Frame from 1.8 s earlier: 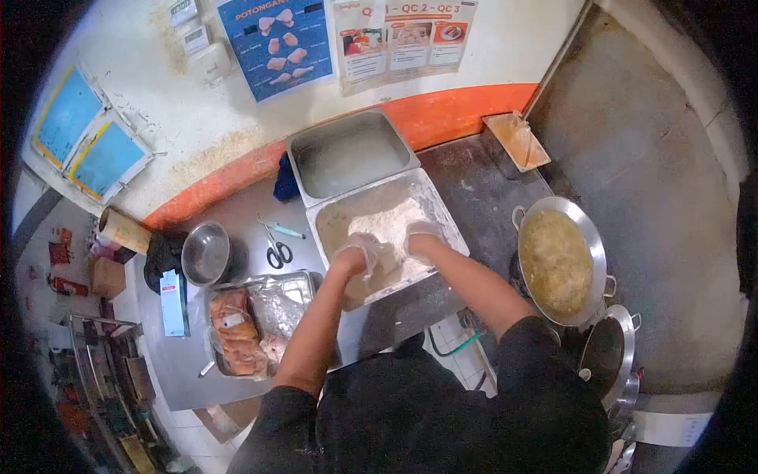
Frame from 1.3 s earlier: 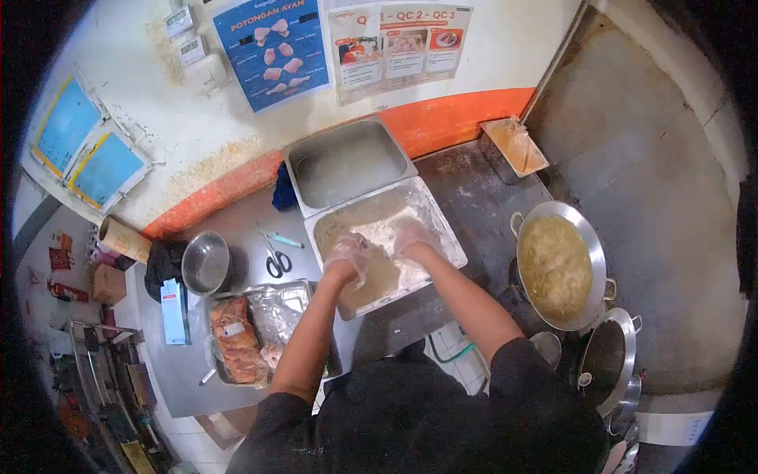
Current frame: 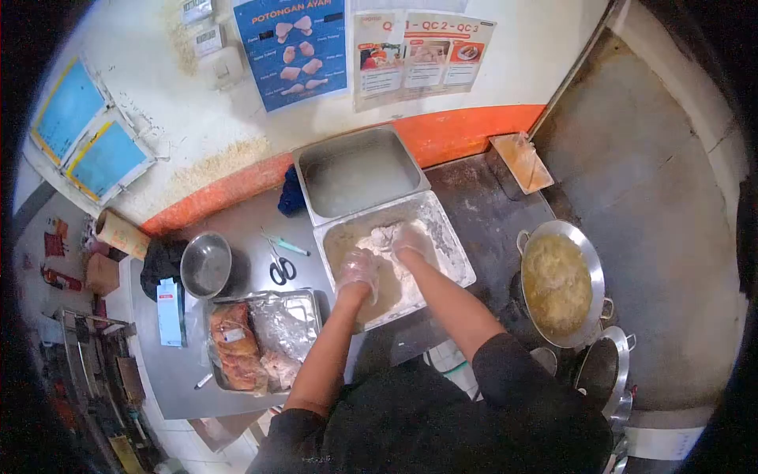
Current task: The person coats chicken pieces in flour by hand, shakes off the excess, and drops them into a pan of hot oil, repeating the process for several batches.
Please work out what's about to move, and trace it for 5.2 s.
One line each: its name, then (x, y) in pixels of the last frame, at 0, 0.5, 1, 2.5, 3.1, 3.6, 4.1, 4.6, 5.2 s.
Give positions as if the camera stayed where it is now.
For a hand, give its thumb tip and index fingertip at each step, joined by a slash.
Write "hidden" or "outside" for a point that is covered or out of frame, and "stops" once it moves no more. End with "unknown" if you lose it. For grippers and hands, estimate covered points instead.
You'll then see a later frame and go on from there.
chunky chicken piece: (384, 237) (406, 248) (400, 254) (407, 247) (523, 261) (564, 317) (559, 307) (559, 307) hidden
tapered chicken piece: (359, 258) (358, 257) (359, 259) (373, 251) (352, 259) (348, 260) (433, 251) (593, 264) (578, 249)
left hand: (373, 271)/(367, 256) (373, 268)/(369, 261) (370, 266)/(364, 257) (388, 261)/(382, 255) (355, 269)/(357, 255) (356, 257)/(351, 244) (425, 235)/(423, 216) (597, 250)/(603, 237) (584, 242)/(584, 235)
right hand: (397, 237)/(405, 234) (403, 244)/(403, 243) (406, 249)/(411, 241) (400, 252)/(403, 239) (527, 268)/(536, 248) (568, 310)/(567, 311) (587, 318)/(591, 314) (584, 404)/(590, 402) (572, 439)/(571, 438)

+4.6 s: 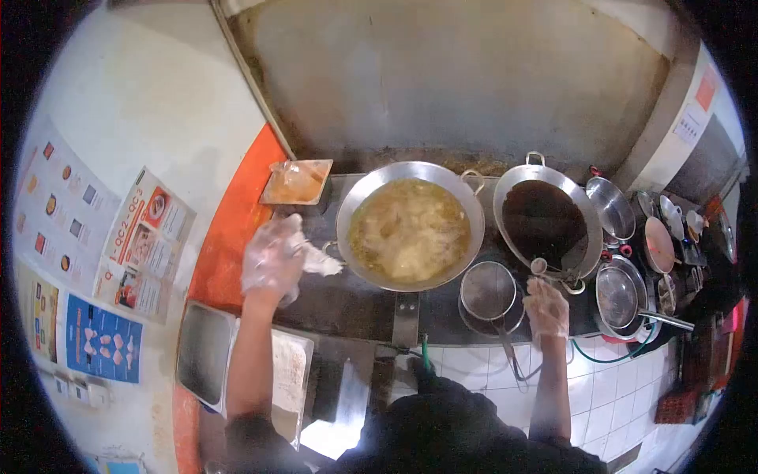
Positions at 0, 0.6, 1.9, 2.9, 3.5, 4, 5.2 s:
tapered chicken piece: (315, 258) (373, 197) hidden hidden hidden hidden hidden
chicken drumstick: hidden hidden outside outside outside (228, 469) (215, 346)
small chicken piece: hidden hidden outside outside outside outside (210, 381)
left hand: (300, 248)/(293, 231) (369, 187)/(364, 182) outside outside outside outside (215, 378)/(215, 378)
right hand: (530, 298)/(536, 285) (562, 328)/(564, 323) outside outside outside/(265, 470) (221, 456)/(212, 444) (213, 346)/(213, 341)

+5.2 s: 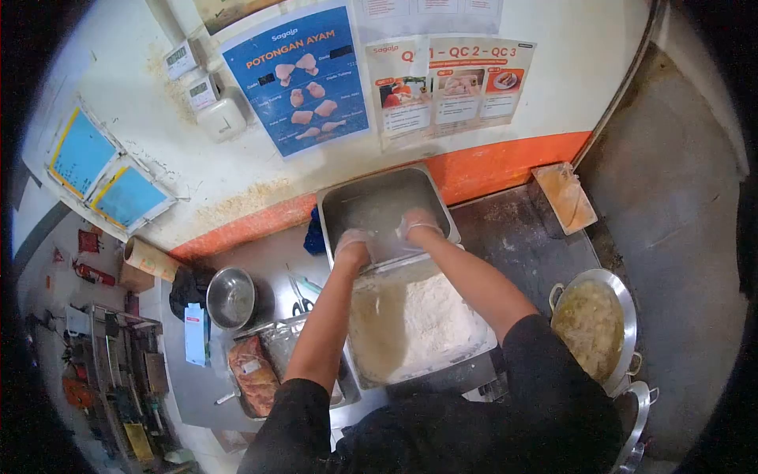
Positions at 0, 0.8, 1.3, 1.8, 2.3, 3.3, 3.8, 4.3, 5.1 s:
chicken drumstick: (409, 232) (395, 225) (410, 324) (409, 329) (415, 340) hidden hidden hidden hidden
small chicken piece: (358, 243) (362, 233) (383, 312) (389, 317) hidden hidden hidden hidden hidden
left hand: (366, 247)/(364, 245) (379, 245)/(360, 221) (399, 312)/(394, 302) (391, 314)/(387, 311) (381, 318)/(386, 313) (398, 315)/(399, 317) (391, 344)/(394, 336) (397, 319)/(395, 308) (401, 341)/(398, 319)
right hand: (404, 228)/(408, 223) (397, 218)/(411, 210) (415, 308)/(414, 293) (412, 292)/(416, 290) (418, 308)/(422, 309) (401, 310)/(403, 302) (408, 326)/(412, 323) (413, 299)/(418, 290) (425, 315)/(427, 303)

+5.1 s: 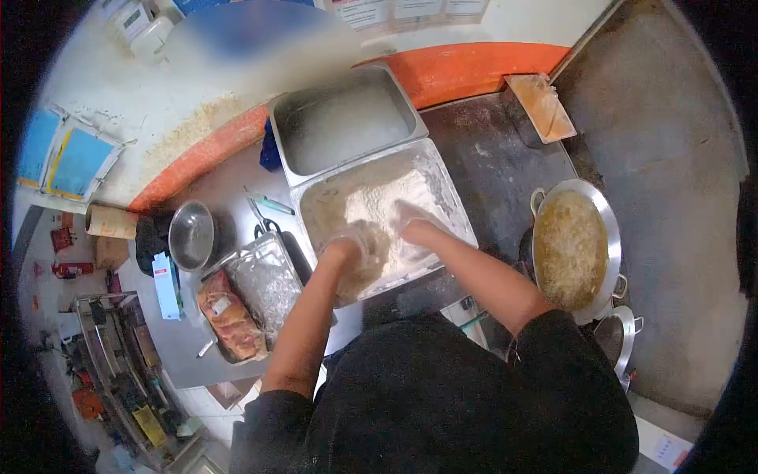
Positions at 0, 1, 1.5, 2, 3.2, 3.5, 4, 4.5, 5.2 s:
left hand: (372, 251)/(366, 226) (375, 259)/(371, 255) (369, 223)/(367, 224) (367, 263)/(367, 262) (370, 218)/(367, 213) (361, 214)/(362, 206) (361, 244)/(361, 238) (369, 237)/(370, 234) (363, 225)/(358, 222)
right hand: (395, 219)/(397, 206) (385, 254)/(388, 247) (375, 208)/(384, 197) (396, 240)/(396, 239) (369, 206)/(367, 198) (370, 204)/(372, 197) (388, 211)/(393, 204) (374, 223)/(374, 220) (372, 203)/(373, 196)

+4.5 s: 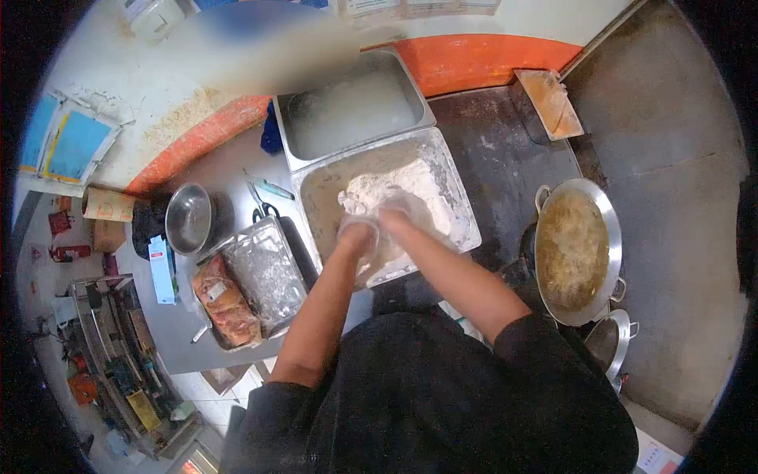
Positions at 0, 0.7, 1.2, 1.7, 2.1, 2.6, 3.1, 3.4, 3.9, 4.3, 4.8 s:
chicken drumstick: hidden hidden hidden hidden hidden (406, 220) (391, 187) (399, 176) (401, 168) (390, 160) (417, 187)
small chicken piece: hidden hidden hidden hidden hidden (347, 210) (361, 193) (345, 196) (364, 187) (366, 185) (347, 199)
left hand: (370, 225)/(371, 222) (364, 213)/(359, 210) (382, 242)/(382, 238) (378, 201)/(360, 188) (370, 216)/(364, 215) (364, 216)/(357, 212) (373, 199)/(363, 186) (366, 195)/(359, 187) (382, 190)/(372, 180) (374, 193)/(369, 183) (351, 208)/(352, 191)
right hand: (375, 211)/(375, 207) (375, 191)/(377, 184) (383, 239)/(385, 242) (395, 188)/(398, 185) (399, 205)/(392, 191) (407, 214)/(408, 201) (388, 194)/(392, 181) (384, 190)/(388, 186) (394, 185)/(397, 183) (399, 178)/(397, 174) (408, 198)/(410, 187)

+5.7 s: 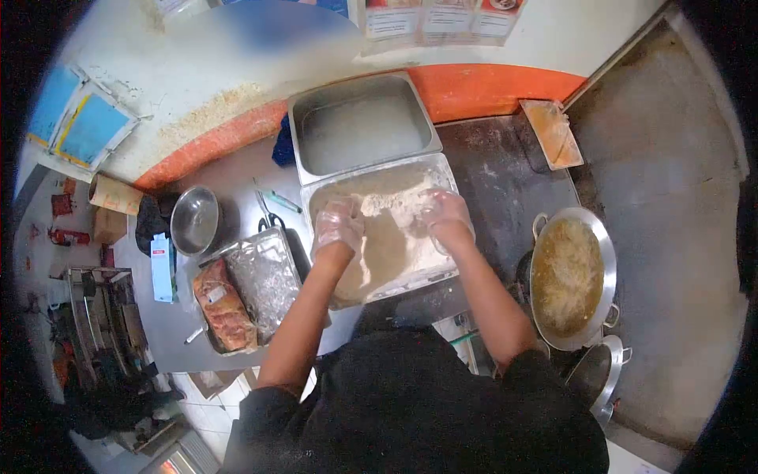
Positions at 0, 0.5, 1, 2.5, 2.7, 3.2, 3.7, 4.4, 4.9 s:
chicken drumstick: (435, 210) (489, 168) (634, 216) (621, 318) (621, 318) hidden hidden hidden hidden
small chicken piece: (346, 213) (336, 213) (332, 214) (575, 297) (608, 325) (596, 330) (587, 342) hidden hidden
left hand: (359, 218)/(357, 208) (344, 217)/(338, 198) (339, 220)/(336, 202) (588, 297)/(593, 277) (610, 326)/(620, 315) (596, 339)/(597, 329) (599, 328)/(600, 323) (405, 290)/(398, 258) (377, 263)/(379, 252)
right hand: (424, 213)/(424, 194) (517, 170)/(516, 146) (672, 232)/(674, 214) (624, 365)/(628, 358) (608, 405)/(614, 399) (556, 455)/(559, 449) (550, 457)/(551, 452) (554, 394)/(559, 377) (401, 285)/(399, 270)

